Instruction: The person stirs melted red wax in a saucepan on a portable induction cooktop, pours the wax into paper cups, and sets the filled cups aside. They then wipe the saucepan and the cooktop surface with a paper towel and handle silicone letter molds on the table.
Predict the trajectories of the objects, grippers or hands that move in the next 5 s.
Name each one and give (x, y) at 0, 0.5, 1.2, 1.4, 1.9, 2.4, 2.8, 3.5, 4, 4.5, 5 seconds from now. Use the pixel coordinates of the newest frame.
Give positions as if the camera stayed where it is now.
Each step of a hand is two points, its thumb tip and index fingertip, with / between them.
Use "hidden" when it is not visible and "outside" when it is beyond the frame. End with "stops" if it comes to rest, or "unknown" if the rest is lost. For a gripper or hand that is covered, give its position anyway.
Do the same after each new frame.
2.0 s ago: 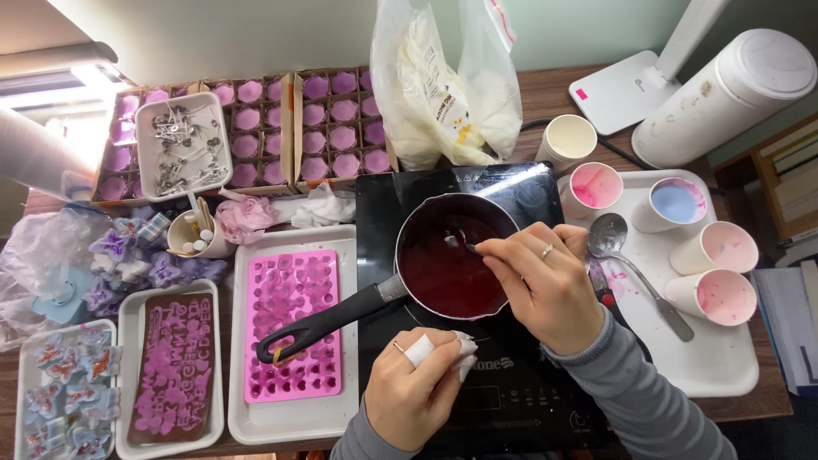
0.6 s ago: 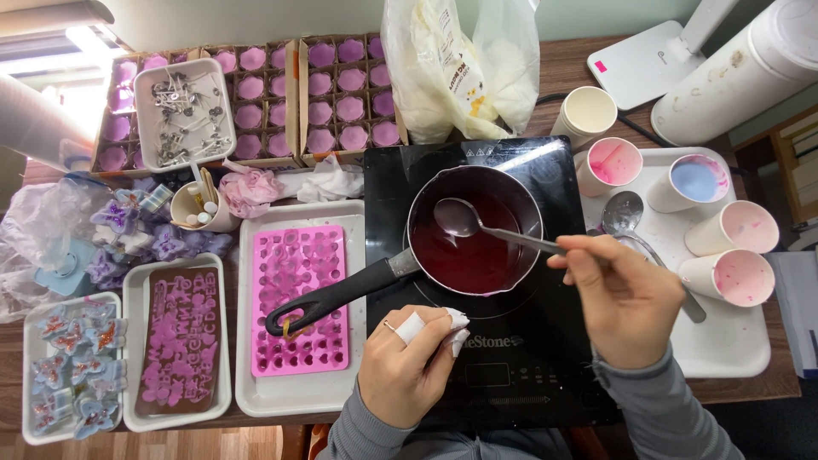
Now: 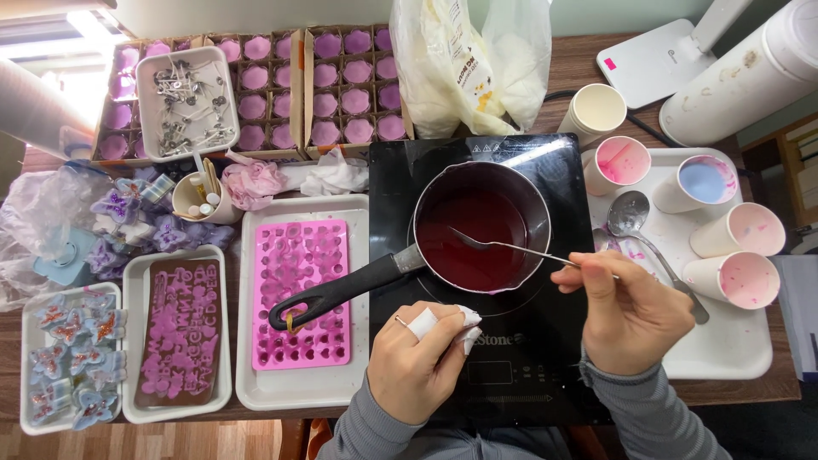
small metal spoon: (527, 250) (548, 262) (738, 291) (711, 289) (672, 273) (630, 270) (618, 272) stops
left hand: (470, 334)/(468, 318) (541, 356)/(551, 307) (702, 386)/(746, 345) (668, 370)/(695, 333) (628, 349)/(644, 310) (633, 355)/(637, 321) (633, 352)/(636, 316) (629, 345)/(656, 294) (520, 312)/(531, 265) (513, 303)/(524, 259) (584, 303)/(597, 266)
right hand: (590, 256)/(579, 256) (588, 306)/(595, 296) (753, 346)/(766, 338) (713, 329)/(729, 323) (670, 313)/(686, 300) (624, 327)/(642, 303) (621, 326)/(631, 307) (634, 299)/(655, 275) (602, 217)/(610, 201) (585, 206)/(589, 192) (613, 198)/(620, 181)

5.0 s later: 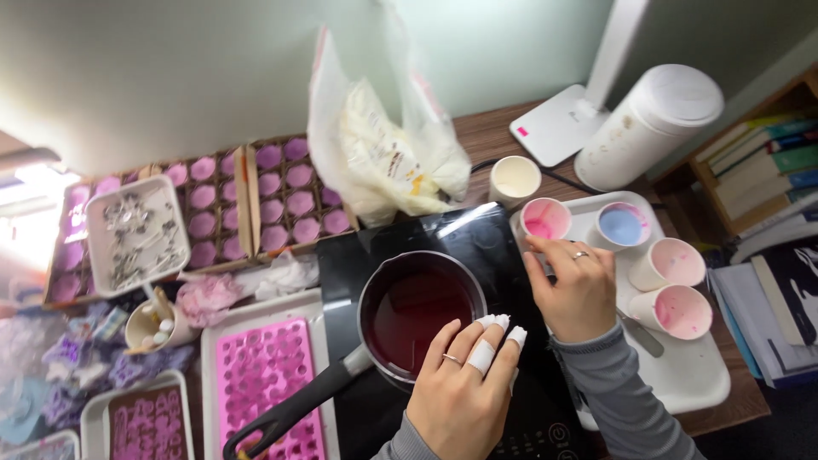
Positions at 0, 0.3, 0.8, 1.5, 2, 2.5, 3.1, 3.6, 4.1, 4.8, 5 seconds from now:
steel saucepan with black handle: (422, 316) (422, 316) (422, 316) (422, 316) (422, 316) (422, 316) (422, 316) (398, 312) (415, 300) (433, 289) (433, 297)
paper cup with bright pink wax residue: (544, 222) (544, 222) (551, 215) (583, 258) (494, 404) (378, 425) (382, 402) (373, 408) (370, 415) stops
left hand: (512, 368)/(515, 330) (552, 364)/(553, 317) (565, 338)/(550, 285) (567, 356)/(535, 288) (500, 449)/(445, 369) (398, 451)/(325, 406) (400, 439)/(330, 388) (263, 429)/(221, 397) (256, 383)/(224, 349) (247, 286)/(255, 247) (262, 268)/(270, 227)
right hand: (527, 256)/(530, 240) (552, 252)/(556, 231) (555, 241)/(554, 233) (604, 293)/(615, 282) (538, 430)/(532, 428) (428, 437)/(415, 426) (408, 427)/(390, 407) (406, 437)/(391, 425) (390, 445)/(380, 434) (339, 342)/(315, 320) (343, 297)/(310, 283)

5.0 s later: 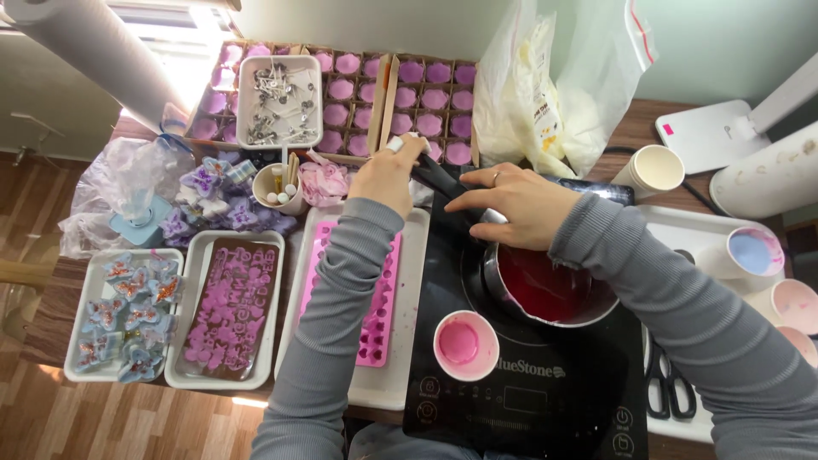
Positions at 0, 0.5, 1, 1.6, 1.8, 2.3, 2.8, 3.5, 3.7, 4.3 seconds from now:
steel saucepan with black handle: (556, 264) (557, 277) (555, 284) (547, 290) (553, 292) (557, 305) (547, 287) (520, 221) (519, 214) (533, 215)
paper cup with bright pink wax residue: (464, 345) (464, 345) (464, 345) (464, 345) (464, 345) (464, 345) (468, 344) (485, 324) (494, 329) (499, 321)
left hand: (398, 179)/(418, 145) (445, 176)/(444, 121) (461, 189)/(466, 148) (458, 207)/(470, 172) (455, 228)/(458, 191) (442, 351)/(450, 264) (448, 372)/(463, 273) (496, 364)/(474, 269) (508, 368)/(483, 276) (516, 355)/(475, 268)
right hand: (477, 232)/(449, 208) (508, 186)/(470, 183) (550, 188)/(506, 170) (552, 187)/(514, 171) (556, 200)/(521, 172) (570, 208)/(538, 185) (610, 232)/(607, 187) (607, 270)/(641, 244) (596, 283)/(633, 260) (625, 325)/(602, 296)

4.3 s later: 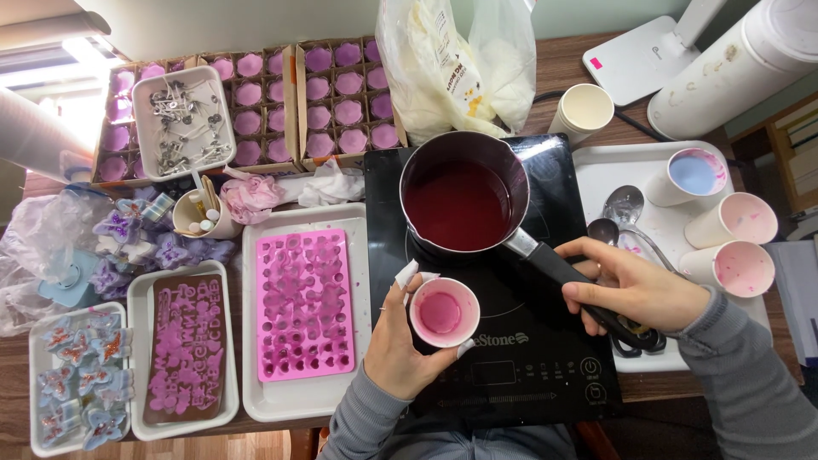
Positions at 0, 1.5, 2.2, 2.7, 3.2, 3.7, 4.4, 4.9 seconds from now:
steel saucepan with black handle: (464, 193) (489, 183) (486, 191) (487, 189) (488, 188) (488, 184) (490, 180) (493, 177)
paper cup with bright pink wax residue: (444, 313) (418, 274) (419, 272) (419, 271) (419, 271) stops
left hand: (467, 343)/(406, 266) (439, 297)/(365, 241) (442, 292)/(360, 239) (438, 294)/(360, 238) (433, 295)/(355, 242) (430, 297)/(357, 244) (430, 296)/(349, 245) (431, 298)/(350, 244)
right hand: (567, 288)/(545, 261) (602, 324)/(579, 286) (608, 328)/(591, 289) (614, 329)/(598, 284) (614, 328)/(598, 279) (614, 328)/(600, 274) (613, 326)/(612, 275) (617, 324)/(613, 272)

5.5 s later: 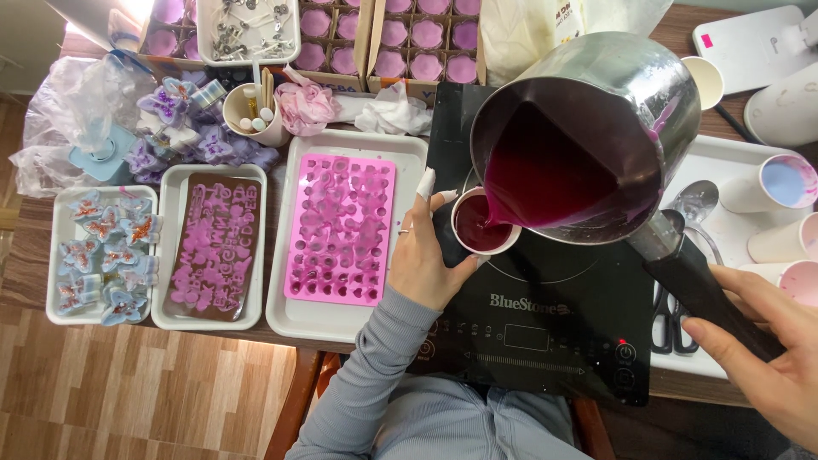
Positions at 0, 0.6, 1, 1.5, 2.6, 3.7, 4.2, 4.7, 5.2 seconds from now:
left hand: (486, 256)/(419, 177) (484, 257)/(418, 182) (482, 260)/(418, 178) (486, 264)/(418, 180) (499, 261)/(436, 175) (510, 252)/(432, 171) (508, 257)/(445, 180) (506, 260)/(435, 175) (507, 248)/(445, 172)
right hand: (684, 325)/(698, 278) (688, 329)/(695, 273) (689, 328)/(693, 278) (689, 314)/(673, 279) (665, 292)/(632, 274) (646, 289)/(613, 270) (661, 297)/(696, 245) (499, 271)/(554, 199) (476, 255)/(538, 198)

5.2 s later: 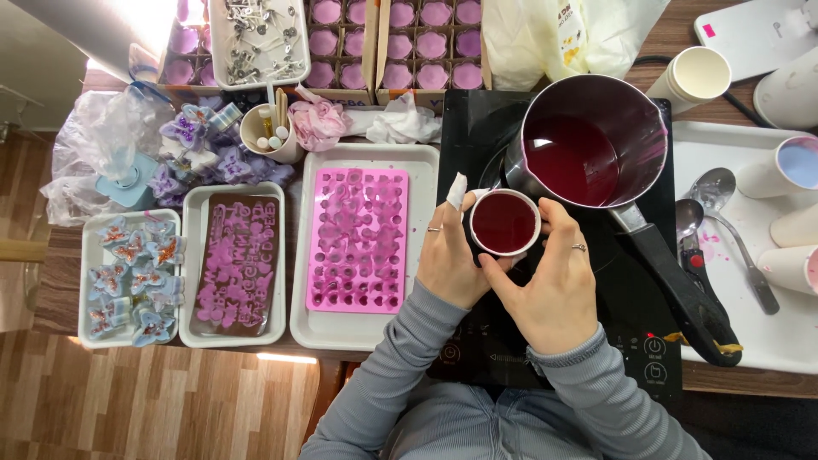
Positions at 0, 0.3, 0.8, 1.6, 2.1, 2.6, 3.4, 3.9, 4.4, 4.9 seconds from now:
paper cup with bright pink wax residue: (504, 224) (502, 226) (507, 234) (641, 254) (797, 238) outside (816, 135) (755, 118) (733, 128) (720, 135)
left hand: (519, 250)/(452, 179) (521, 253)/(447, 188) (526, 256)/(454, 194) (638, 284)/(586, 191) (765, 264)/(785, 148) (807, 222)/outside (730, 139)/(809, 37) (724, 124)/(750, 36) (709, 133)/(727, 52) (705, 147)/(704, 66)
right hand: (488, 258)/(546, 199) (482, 254)/(537, 194) (486, 257)/(538, 193) (598, 274)/(712, 206) (723, 256)/outside (789, 214)/outside (782, 147)/outside (723, 139)/outside (695, 148)/(794, 88) (685, 150)/(778, 94)

